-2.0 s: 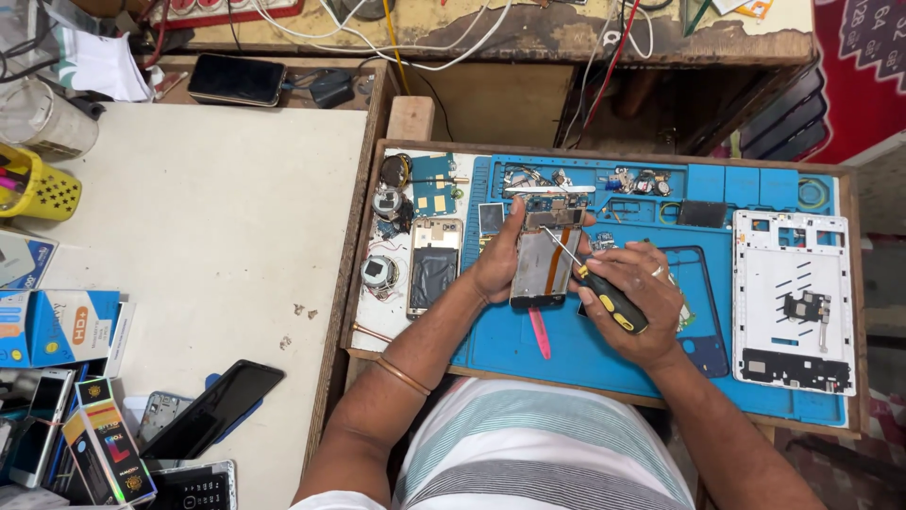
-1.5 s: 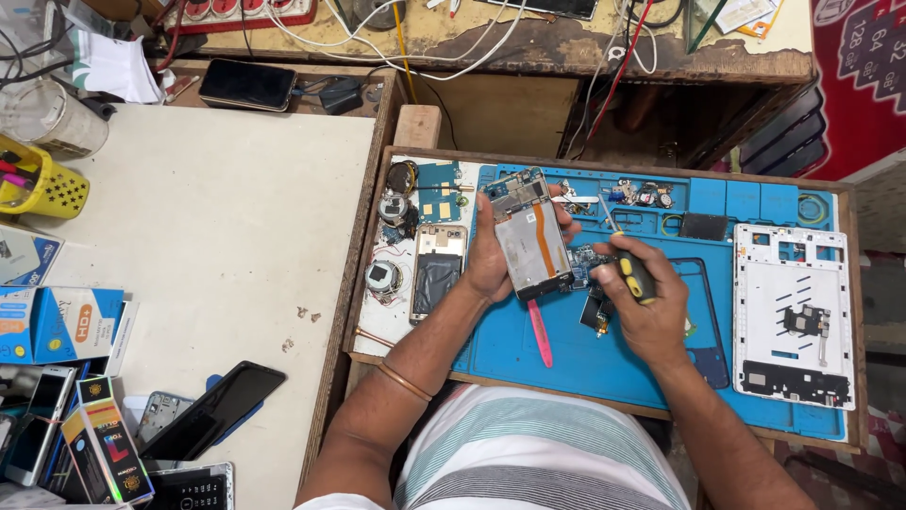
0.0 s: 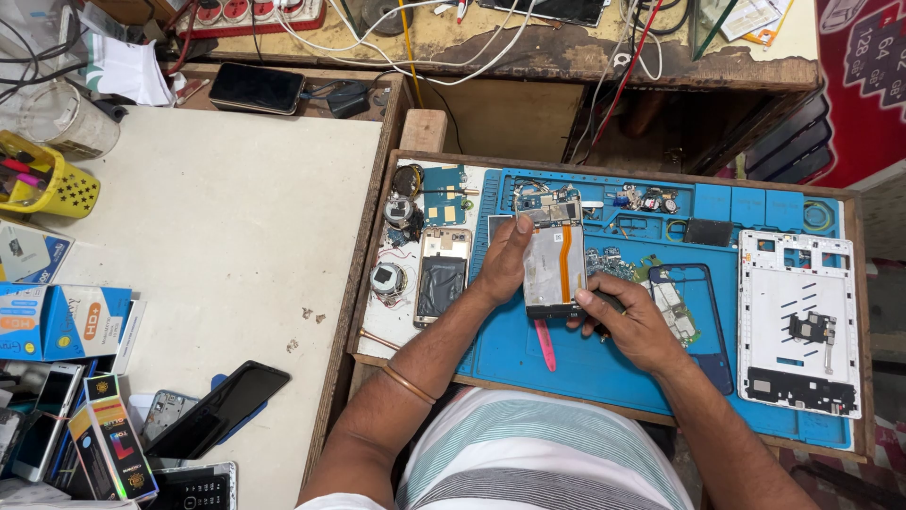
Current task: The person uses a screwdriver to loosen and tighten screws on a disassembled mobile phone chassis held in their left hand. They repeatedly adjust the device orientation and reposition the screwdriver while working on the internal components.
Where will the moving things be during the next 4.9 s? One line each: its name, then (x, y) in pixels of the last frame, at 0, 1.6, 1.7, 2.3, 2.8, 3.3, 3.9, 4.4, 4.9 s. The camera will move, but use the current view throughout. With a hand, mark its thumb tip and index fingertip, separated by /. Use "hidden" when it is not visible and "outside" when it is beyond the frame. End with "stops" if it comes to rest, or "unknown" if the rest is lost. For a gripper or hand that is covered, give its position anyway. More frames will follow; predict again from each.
disassembled phone chassis with orange flex cable: (551, 254) (555, 259) (554, 259) (552, 267) (555, 259) (576, 246) (583, 246) (586, 245) (580, 258)
right hand: (582, 295)/(569, 305) (589, 287)/(574, 300) (590, 287)/(575, 300) (584, 293)/(568, 299) (586, 287)/(571, 302) (603, 278)/(587, 295) (610, 276)/(591, 290) (612, 277)/(592, 290) (607, 289)/(590, 302)

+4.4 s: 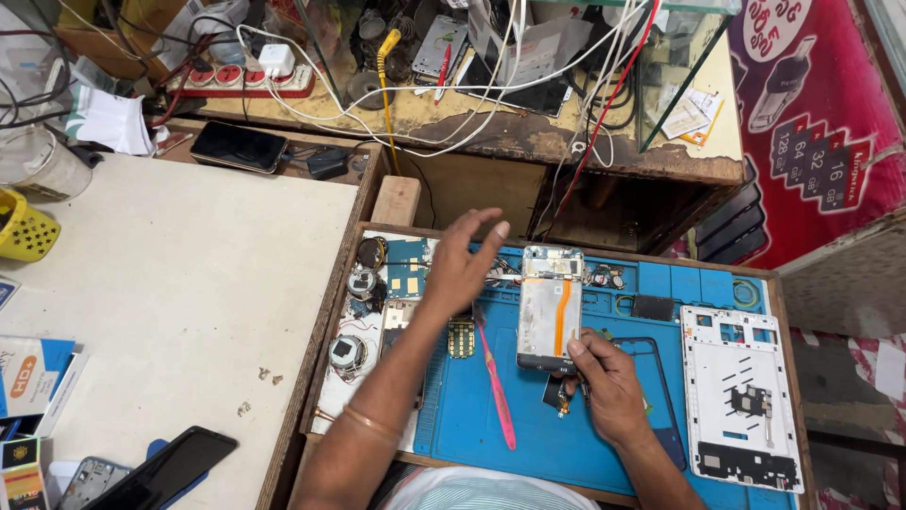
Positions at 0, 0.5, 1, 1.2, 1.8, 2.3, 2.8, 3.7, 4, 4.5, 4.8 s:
disassembled phone chassis with orange flex cable: (549, 310) (544, 323) (551, 327) (548, 330) (517, 304) (523, 326) (523, 326) (517, 310) (513, 305) (510, 298) (511, 297)
black and yellow screwdriver: hidden hidden hidden hidden (596, 352) (592, 379) (585, 372) (584, 371) (586, 377) (602, 372) (606, 372)
left hand: (504, 228)/(497, 210) (525, 267)/(536, 245) (520, 259)/(561, 270) (511, 253)/(572, 258) (464, 242)/(539, 241) (486, 256)/(556, 263) (492, 260)/(560, 269) (477, 247)/(544, 249) (468, 245)/(535, 244) stops
right hand: (574, 343)/(556, 355) (570, 354)/(554, 367) (582, 353)/(564, 372) (582, 357)/(562, 375) (566, 384)/(593, 328) (574, 378)/(584, 348) (565, 374)/(574, 343) (565, 374)/(571, 345) (564, 377)/(570, 353) (583, 368)/(579, 353) (584, 367)/(579, 354)

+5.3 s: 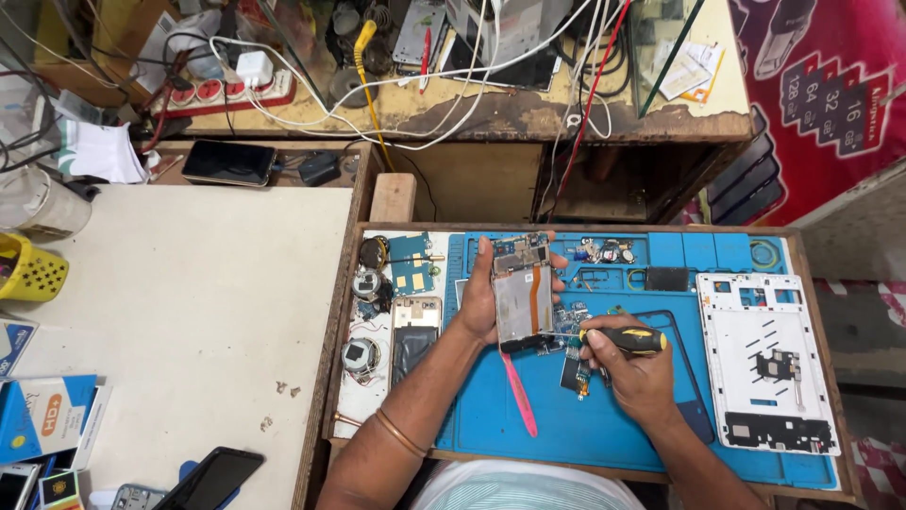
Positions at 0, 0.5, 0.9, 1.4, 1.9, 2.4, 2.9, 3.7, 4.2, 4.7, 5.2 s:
disassembled phone chassis with orange flex cable: (524, 293) (525, 296) (516, 285) (538, 301) (554, 298) (552, 304) (548, 303) (548, 302) (547, 302) (548, 302) (562, 293)
black and yellow screwdriver: (610, 339) (616, 335) (639, 330) (594, 340) (603, 333) (598, 335) (595, 336) (595, 336) (594, 337) (595, 336) (610, 328)
left hand: (479, 240)/(550, 235) (484, 243)/(554, 240) (462, 232)/(538, 224) (490, 242)/(566, 250) (536, 256)/(542, 223) (549, 272)/(540, 227) (556, 278)/(542, 235) (557, 279)/(543, 229) (555, 281)/(542, 228) (555, 279)/(543, 230) (536, 255)/(554, 248)
right hand: (593, 336)/(584, 327) (596, 332)/(588, 325) (625, 330)/(622, 310) (564, 345)/(559, 327) (576, 334)/(570, 323) (572, 339)/(567, 323) (567, 341)/(561, 324) (567, 342)/(563, 326) (565, 343)/(563, 326) (567, 342)/(563, 324) (585, 330)/(577, 314)

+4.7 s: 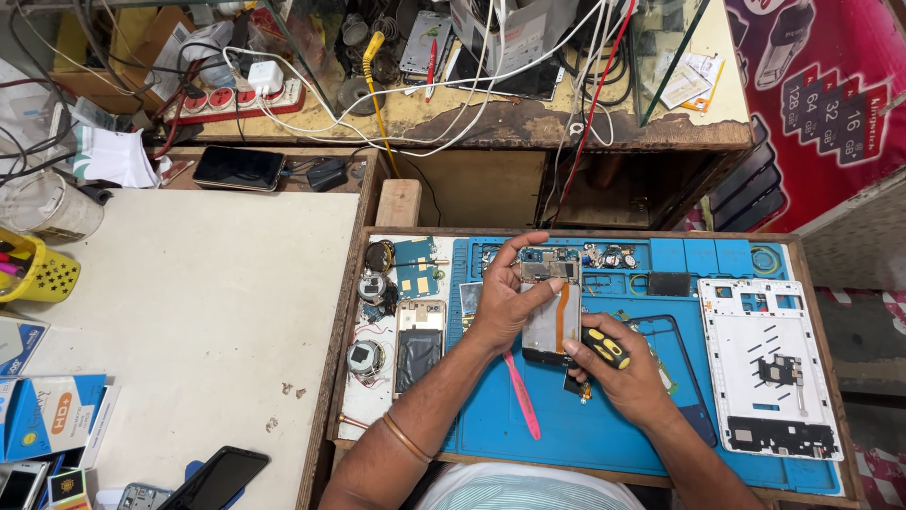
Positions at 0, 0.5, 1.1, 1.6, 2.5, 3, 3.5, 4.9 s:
left hand: (558, 284)/(546, 236) (539, 260)/(556, 253) (525, 253)/(545, 258) (524, 248)/(535, 252) (525, 251)/(538, 249) stops
right hand: (570, 347)/(566, 329) (587, 335)/(580, 320) (584, 334)/(579, 320) stops

